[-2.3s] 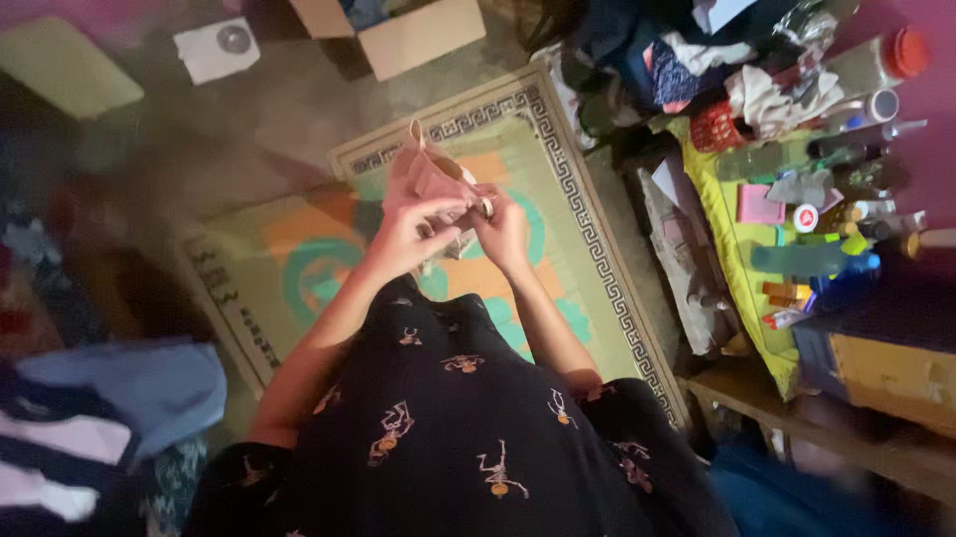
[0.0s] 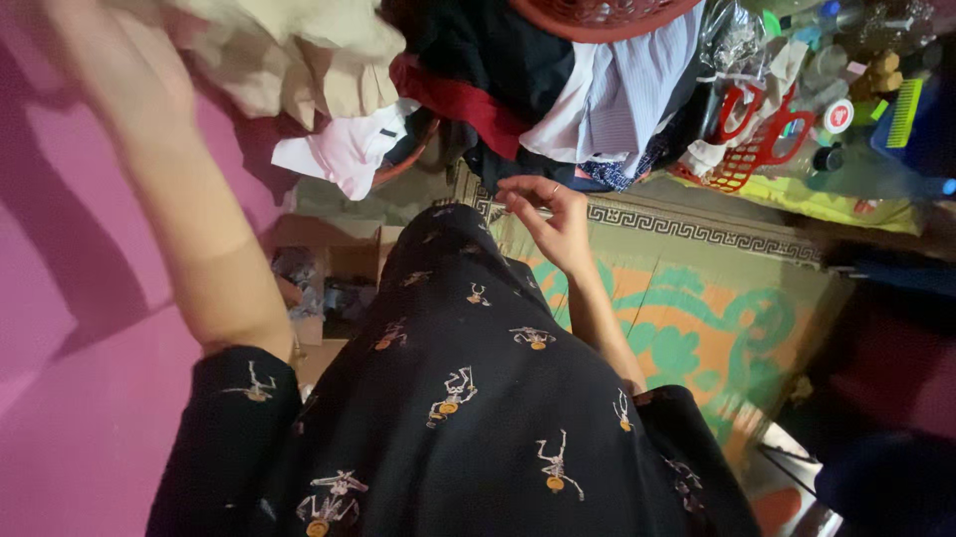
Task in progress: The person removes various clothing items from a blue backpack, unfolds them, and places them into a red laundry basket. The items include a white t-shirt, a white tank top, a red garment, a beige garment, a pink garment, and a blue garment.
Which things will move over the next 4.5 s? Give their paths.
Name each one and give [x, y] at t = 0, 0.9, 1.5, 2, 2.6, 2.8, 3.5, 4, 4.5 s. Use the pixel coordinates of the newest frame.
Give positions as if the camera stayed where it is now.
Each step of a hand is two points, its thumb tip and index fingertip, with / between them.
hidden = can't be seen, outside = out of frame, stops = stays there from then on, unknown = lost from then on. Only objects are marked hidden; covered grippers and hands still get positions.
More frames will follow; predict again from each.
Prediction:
navy blue backpack: hidden hidden hidden hidden hidden [782, 409] [782, 409] [782, 409] outside
right hand: [511, 196]/[504, 183] [596, 248]/[621, 221] [743, 480]/[787, 495] [799, 519]/[827, 531] outside outside outside outside outside

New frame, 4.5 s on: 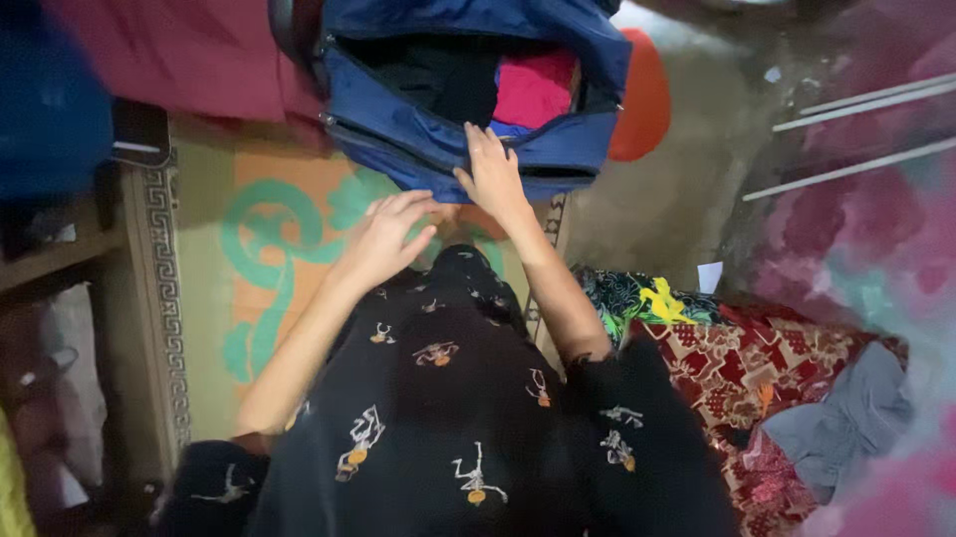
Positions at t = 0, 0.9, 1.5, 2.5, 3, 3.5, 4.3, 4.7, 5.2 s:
pinkish-red crop top: [533, 90] [545, 81] [536, 59] [495, 199] [279, 202] [309, 401] outside outside outside
navy blue backpack: [471, 92] [478, 122] [473, 91] [462, 58] stops
left hand: [430, 231]/[434, 206] [440, 208]/[439, 164] [445, 195]/[447, 166] [452, 96]/[458, 98] [270, 218]/[201, 181] [239, 450]/[204, 454] outside outside outside
right hand: [456, 175]/[468, 133] [505, 84]/[525, 92] [538, 72]/[542, 70] [528, 116]/[505, 105] [426, 167]/[415, 144] [350, 261]/[317, 230] outside outside outside

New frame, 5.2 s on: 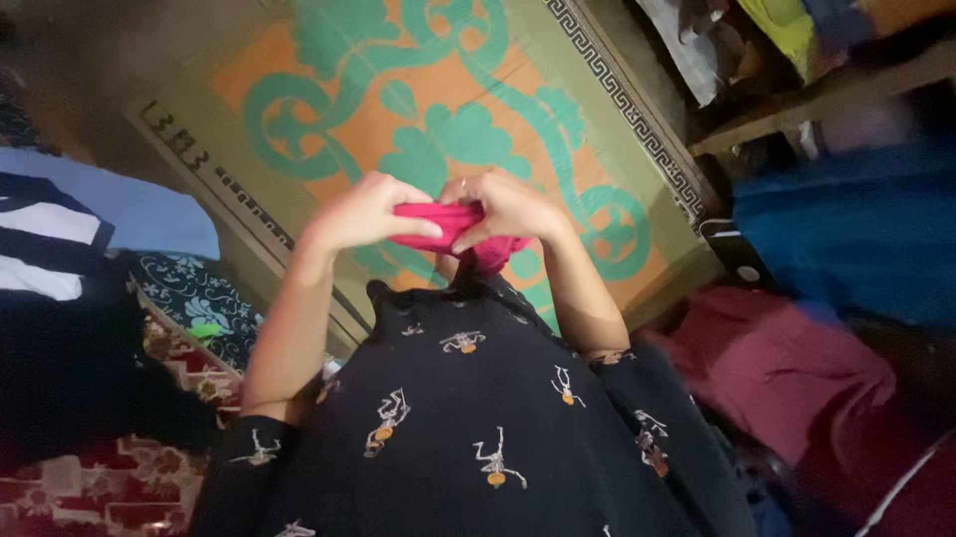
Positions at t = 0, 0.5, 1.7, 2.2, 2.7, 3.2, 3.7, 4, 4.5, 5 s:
pinkish-red crop top: [453, 228] [398, 94] outside outside outside outside outside outside outside hidden
left hand: [433, 237]/[428, 218] [398, 80]/[394, 49] outside outside outside outside outside outside outside outside
right hand: [459, 250]/[447, 213] [420, 80]/[411, 50] outside outside outside outside outside outside outside outside

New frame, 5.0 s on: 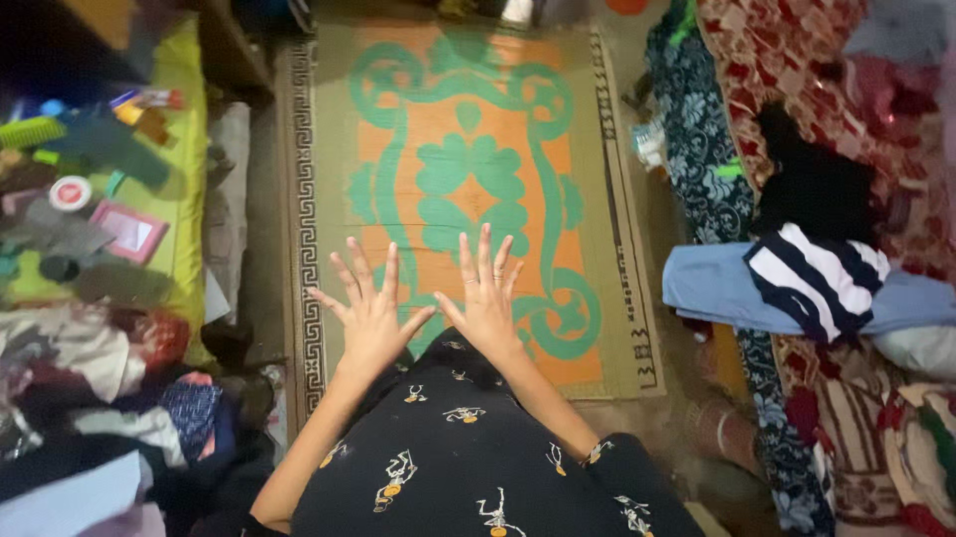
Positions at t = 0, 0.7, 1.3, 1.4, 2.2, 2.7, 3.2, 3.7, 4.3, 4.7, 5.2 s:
left hand: [434, 310]/[389, 246] [492, 84]/[478, 12] outside outside outside outside outside outside outside outside outside
right hand: [432, 297]/[462, 236] [490, 87]/[527, 21] outside outside outside outside outside outside outside outside outside

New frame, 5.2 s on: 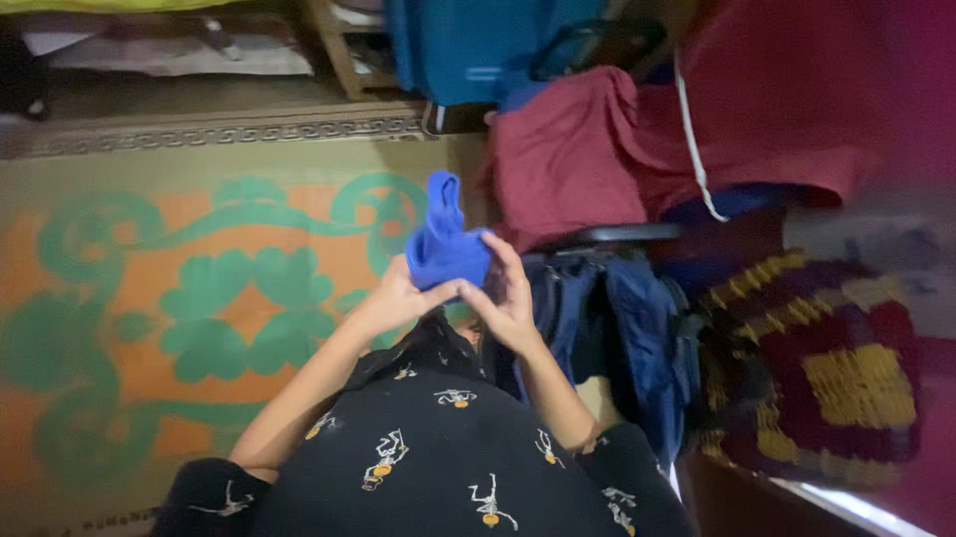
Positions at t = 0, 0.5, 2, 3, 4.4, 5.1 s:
royal blue crop top: [445, 246] [239, 340] outside outside outside outside
left hand: [458, 289]/[454, 233] [245, 329]/[256, 306] outside outside outside outside
right hand: [465, 290]/[483, 243] [321, 281]/[326, 255] [160, 219]/[120, 218] [24, 213]/outside outside outside

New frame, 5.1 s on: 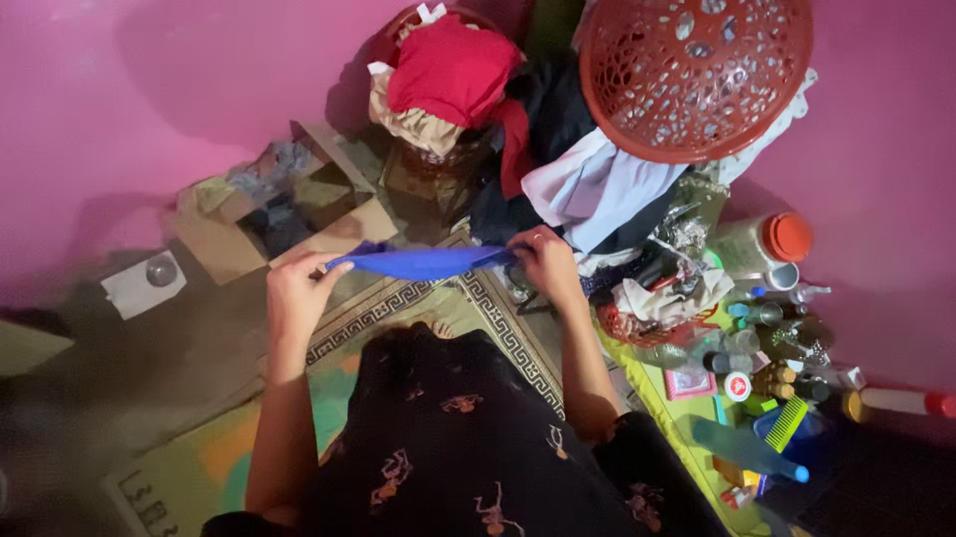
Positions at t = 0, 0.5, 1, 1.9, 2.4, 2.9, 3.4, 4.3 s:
royal blue crop top: [426, 261] [420, 47] outside outside hidden hidden hidden hidden
left hand: [348, 266]/[337, 251] [351, 42]/[342, 31] outside [544, 183]/[576, 154] [530, 470]/[590, 481] outside outside outside
right hand: [517, 252]/[513, 242] [512, 55]/[510, 48] outside [542, 199]/[592, 181] [524, 482]/[567, 533] outside outside outside

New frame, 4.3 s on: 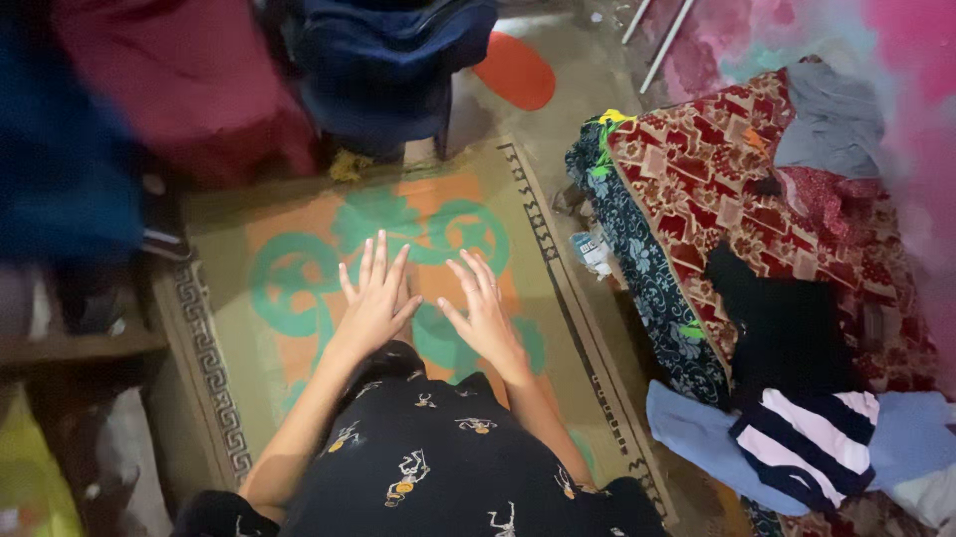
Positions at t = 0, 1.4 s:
left hand: [420, 300]/[404, 245] outside
right hand: [439, 302]/[449, 261] [401, 17]/[390, 15]

